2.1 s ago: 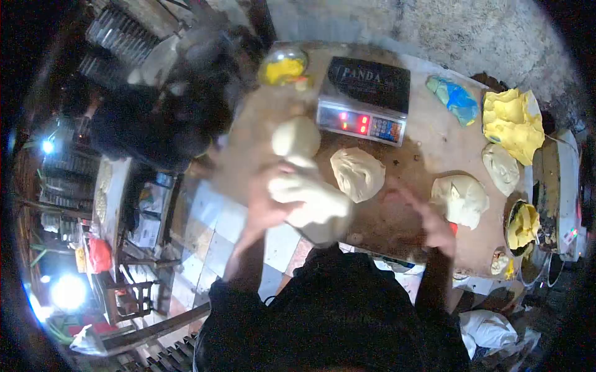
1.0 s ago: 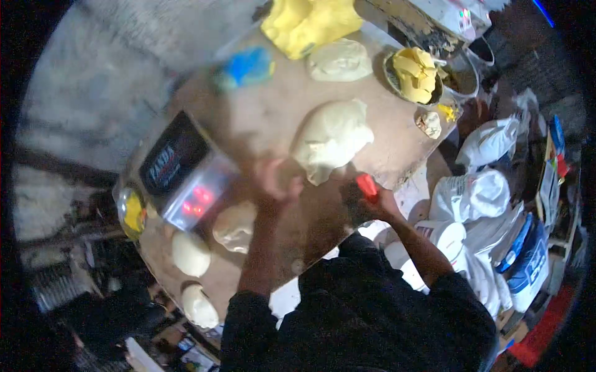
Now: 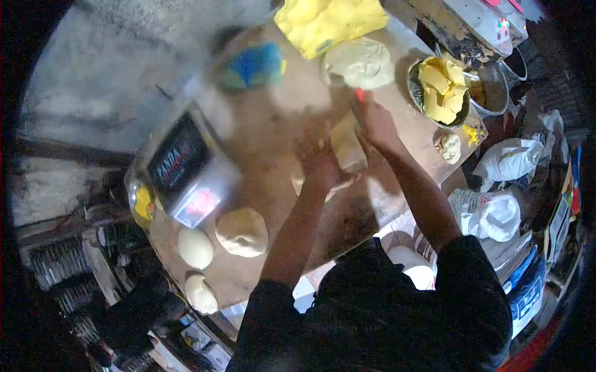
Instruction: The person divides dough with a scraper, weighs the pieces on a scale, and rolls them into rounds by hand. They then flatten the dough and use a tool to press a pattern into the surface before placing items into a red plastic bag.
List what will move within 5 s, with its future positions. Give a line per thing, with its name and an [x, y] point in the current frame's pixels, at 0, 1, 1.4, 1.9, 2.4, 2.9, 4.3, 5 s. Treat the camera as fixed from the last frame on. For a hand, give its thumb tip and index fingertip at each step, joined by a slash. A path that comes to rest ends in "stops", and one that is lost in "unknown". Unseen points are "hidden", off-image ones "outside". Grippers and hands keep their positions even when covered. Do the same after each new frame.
dough scraper with red handle: [359, 104] [385, 240] [432, 251] [440, 214] [383, 180] [313, 175] [400, 200] [185, 204]
large lumpy dough portion: [331, 158] [170, 167] [176, 162] stops
narrow strip of dough: hidden [362, 140] [362, 140] [366, 124] [342, 145] [344, 140] [344, 137] [351, 134]
left hand: [349, 169]/[327, 131] [159, 175]/[141, 158] [187, 154]/[166, 131] [385, 142]/[374, 137] [314, 180]/[312, 177] [316, 187]/[312, 182] [324, 174]/[323, 173] [162, 175]/[159, 172]
right hand: [360, 116]/[365, 99] [385, 240]/[403, 229] [423, 248]/[443, 240] [437, 219]/[453, 204] [384, 182]/[390, 167] [318, 171]/[322, 158] [396, 202]/[408, 189] [195, 192]/[194, 176]

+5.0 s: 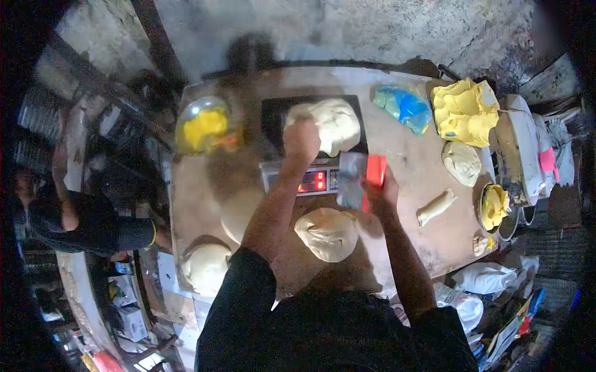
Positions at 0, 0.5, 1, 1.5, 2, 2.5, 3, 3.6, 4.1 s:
dough scraper with red handle: [361, 180] [345, 190] [461, 265] hidden hidden hidden hidden hidden hidden
large lumpy dough portion: [328, 126] [328, 126] [328, 126] [328, 126] [321, 119] [400, 132] [425, 163] [411, 175] [408, 184]
left hand: [317, 127]/[311, 121] [359, 165]/[353, 151] [438, 236]/[435, 220] [348, 196]/[339, 181] [305, 133]/[290, 116] [317, 131]/[301, 118] [318, 212]/[312, 200] [307, 337]/[301, 334] [295, 353]/[289, 350]
right hand: [365, 175]/[375, 162] [350, 189]/[355, 173] [466, 264]/[471, 261] [425, 213]/[431, 204] [306, 126]/[299, 109] [383, 137]/[384, 122] [413, 181]/[417, 165] [399, 195]/[405, 178] [371, 209]/[374, 195]

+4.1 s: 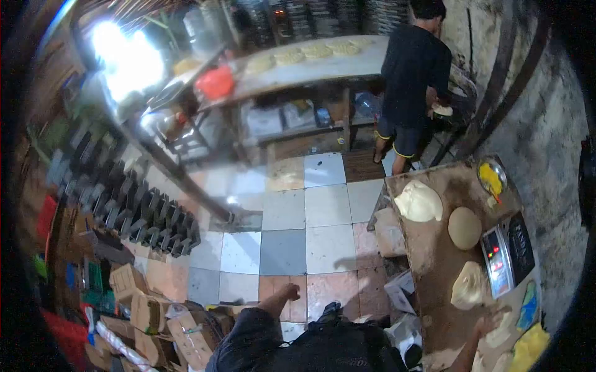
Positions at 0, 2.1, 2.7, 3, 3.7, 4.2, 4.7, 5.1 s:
pale dough portion: [469, 286] [450, 314] [472, 297] [463, 302] [438, 319] [492, 296] [443, 311] [440, 322]
left hand: [298, 295]/[297, 289] [380, 287]/[385, 280] [472, 310]/[483, 295] [457, 318]/[465, 303] [422, 325]/[428, 320] [490, 312]/[497, 301] [447, 317]/[445, 312] [416, 328]/[428, 322]
right hand: [485, 310]/[497, 303] [445, 330]/[443, 323] [476, 332]/[476, 326] [456, 314]/[467, 307] [422, 334]/[429, 327] [463, 309]/[473, 313] [438, 317]/[441, 312] [424, 336]/[430, 331]

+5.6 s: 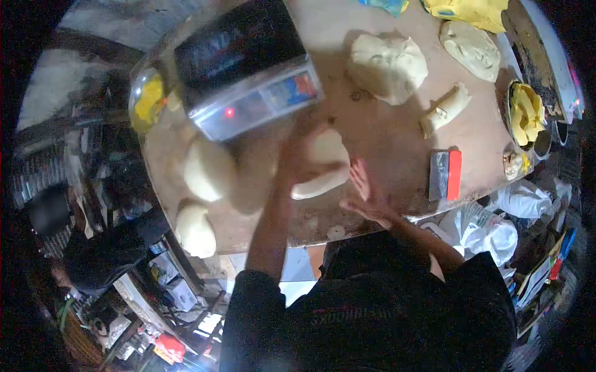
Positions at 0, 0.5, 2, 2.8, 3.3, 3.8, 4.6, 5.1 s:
pale dough portion: [196, 231] [196, 231] [196, 231] [196, 231] [196, 231] [196, 231] [191, 251] [313, 171]
pale dough portion: [319, 165] [324, 234] [320, 173] [317, 216] [298, 192] [162, 170] stops
left hand: [334, 143]/[323, 125] [334, 258]/[327, 239] [334, 194]/[331, 152] [295, 232]/[279, 216] [271, 230]/[269, 207] [142, 256]/[139, 249] [158, 247]/[154, 232] [313, 213]/[311, 183]
right hand: [344, 173]/[355, 150] [328, 250]/[322, 230] [332, 164]/[336, 144] [289, 211]/[287, 200] [300, 173]/[293, 165] [179, 151]/[185, 149] [205, 277]/[203, 252] [353, 124]/[360, 118]

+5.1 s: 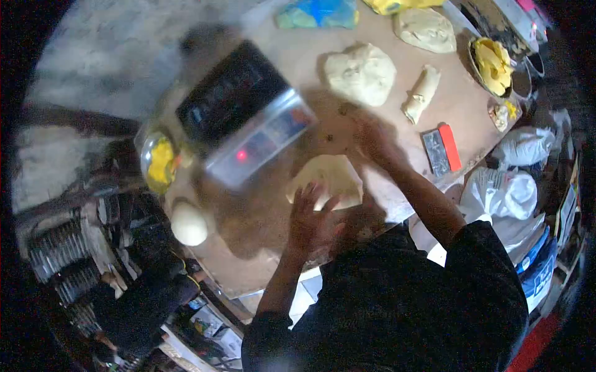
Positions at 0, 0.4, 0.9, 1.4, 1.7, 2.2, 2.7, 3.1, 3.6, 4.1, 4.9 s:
pale dough portion: [326, 182] [342, 165] [329, 253] [341, 206] [336, 177] [330, 258] [351, 228] [333, 170] [326, 184] [326, 247] [320, 238]
left hand: [337, 219]/[327, 193] [359, 164]/[337, 143] [345, 264]/[337, 250] [319, 201]/[310, 198] [351, 176]/[336, 148] [343, 257]/[339, 240] [354, 259]/[348, 243] [334, 172]/[317, 144] [330, 196]/[312, 160] [329, 247]/[306, 221] [297, 257]/[286, 248]
right hand: [348, 135]/[352, 128] [340, 191]/[350, 153] [340, 269]/[335, 250] [348, 189]/[346, 174] [358, 193]/[368, 169] [341, 260]/[333, 241] [367, 250]/[359, 234] [313, 148]/[308, 129] [353, 165]/[346, 156] [315, 232]/[312, 210] [343, 204]/[339, 197]

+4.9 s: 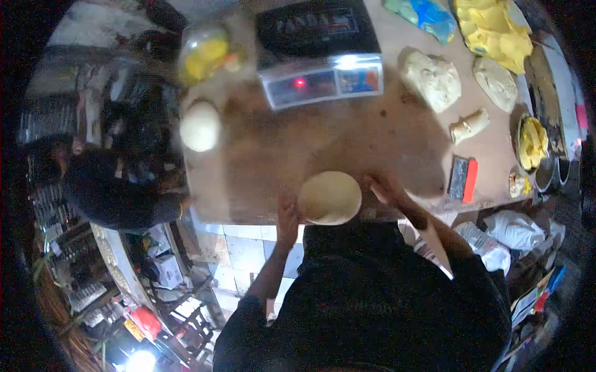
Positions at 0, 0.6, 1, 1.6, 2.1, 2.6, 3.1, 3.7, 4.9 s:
pale dough portion: [330, 197] [214, 191] [200, 191] [208, 187] stops
large lumpy dough portion: [431, 80] [431, 80] [431, 80] [427, 82] [416, 141] [396, 143] [411, 132] [367, 214] [338, 219]
left hand: [301, 205]/[290, 192] [207, 210]/[201, 199] [208, 195]/[187, 193] [275, 187]/[246, 177] [256, 224]/[238, 218] [363, 199]/[363, 182] [430, 149]/[433, 125] [375, 226]/[367, 207] [342, 216]/[340, 205]
right hand: [363, 178]/[360, 171] [228, 167]/[233, 162] [292, 179]/[292, 172] [428, 97]/[424, 101] [412, 161]/[406, 153] [441, 128]/[428, 121] [408, 156]/[427, 137] [376, 224]/[386, 208] [346, 226]/[347, 207]

